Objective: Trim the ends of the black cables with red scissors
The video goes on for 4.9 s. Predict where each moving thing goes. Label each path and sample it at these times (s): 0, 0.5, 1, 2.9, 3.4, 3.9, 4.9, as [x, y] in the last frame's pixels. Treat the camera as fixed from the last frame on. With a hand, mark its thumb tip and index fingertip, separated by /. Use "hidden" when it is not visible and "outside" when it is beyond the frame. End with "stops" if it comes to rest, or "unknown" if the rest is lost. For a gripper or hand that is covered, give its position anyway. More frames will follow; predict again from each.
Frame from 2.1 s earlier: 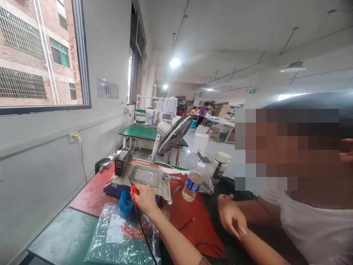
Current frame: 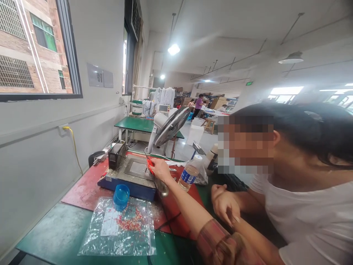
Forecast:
red scissors: [149, 163] [149, 164] [149, 163] [181, 200] [182, 208] outside outside
single black cable: [156, 195] [161, 203] [162, 204] [188, 228] [189, 237] hidden hidden
right hand: [149, 164]/[150, 168] [149, 164]/[150, 168] [148, 164]/[149, 167] [175, 190]/[176, 201] [176, 199]/[172, 200] outside outside

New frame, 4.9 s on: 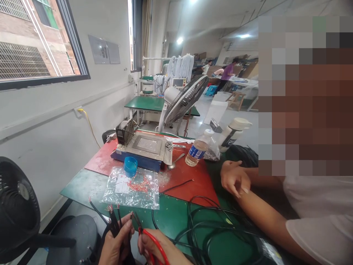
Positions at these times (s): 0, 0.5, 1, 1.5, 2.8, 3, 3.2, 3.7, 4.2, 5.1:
red scissors: [149, 239] [149, 239] [149, 238] [148, 241] [149, 243] [148, 244] [147, 245] [146, 244] [145, 244] [143, 247]
left hand: [131, 219]/[133, 214] [131, 219]/[133, 214] [132, 221]/[133, 216] [134, 222]/[134, 217] [133, 223]/[133, 219] [133, 223]/[132, 218] [134, 225]/[133, 218] [133, 225]/[132, 219] stops
right hand: [144, 233]/[139, 255] [137, 239]/[132, 245] [143, 235]/[137, 248] [143, 234]/[142, 256] [142, 237]/[141, 258] [141, 240]/[141, 262] [140, 242]/[140, 263] [141, 240]/[142, 264] [140, 239]/[138, 264] [135, 248]/[138, 264]

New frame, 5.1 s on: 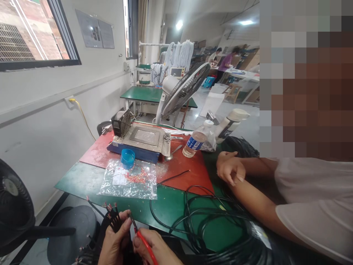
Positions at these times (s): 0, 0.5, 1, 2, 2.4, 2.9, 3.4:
red scissors: [142, 237] [141, 237] [153, 222] [150, 223] [153, 226] [153, 223] [154, 221]
bundle of black cables: [114, 221] [114, 222] [115, 224] [124, 225] [124, 225] stops
left hand: [131, 217]/[129, 212] [131, 217]/[129, 213] [132, 219]/[129, 214] [140, 223]/[140, 217] [140, 223]/[141, 218] [142, 226]/[145, 222] [142, 224]/[144, 220]
right hand: [134, 238]/[137, 252] [133, 237]/[136, 249] [141, 213]/[144, 223] [141, 214]/[140, 222] [144, 214]/[143, 224] [144, 216]/[140, 222] [145, 212]/[142, 222]

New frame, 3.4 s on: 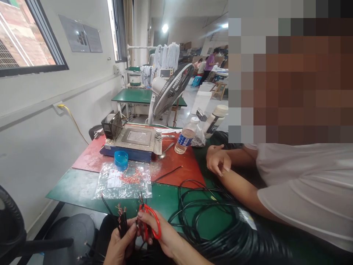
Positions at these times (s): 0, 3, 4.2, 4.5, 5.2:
red scissors: [148, 218] [189, 179] [161, 212] [150, 224] [147, 220]
bundle of black cables: [122, 225] hidden hidden hidden [108, 222]
right hand: [139, 210]/[137, 221] [193, 175]/[191, 179] unknown

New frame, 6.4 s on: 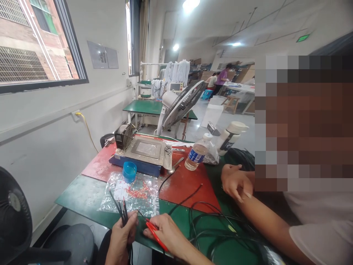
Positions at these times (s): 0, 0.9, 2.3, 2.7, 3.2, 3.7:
red scissors: [153, 231] [149, 232] [149, 237] stops
bundle of black cables: [124, 216] [124, 228] [125, 230] stops
left hand: [136, 213]/[138, 216] [136, 230]/[140, 236] [136, 233]/[140, 241] [136, 234]/[138, 234] [137, 234]/[140, 239] [137, 234]/[140, 236]
right hand: [145, 231]/[159, 234] [138, 221]/[142, 237] [139, 224]/[141, 242] [135, 236]/[142, 243] [141, 228]/[141, 244] [140, 230]/[141, 243]

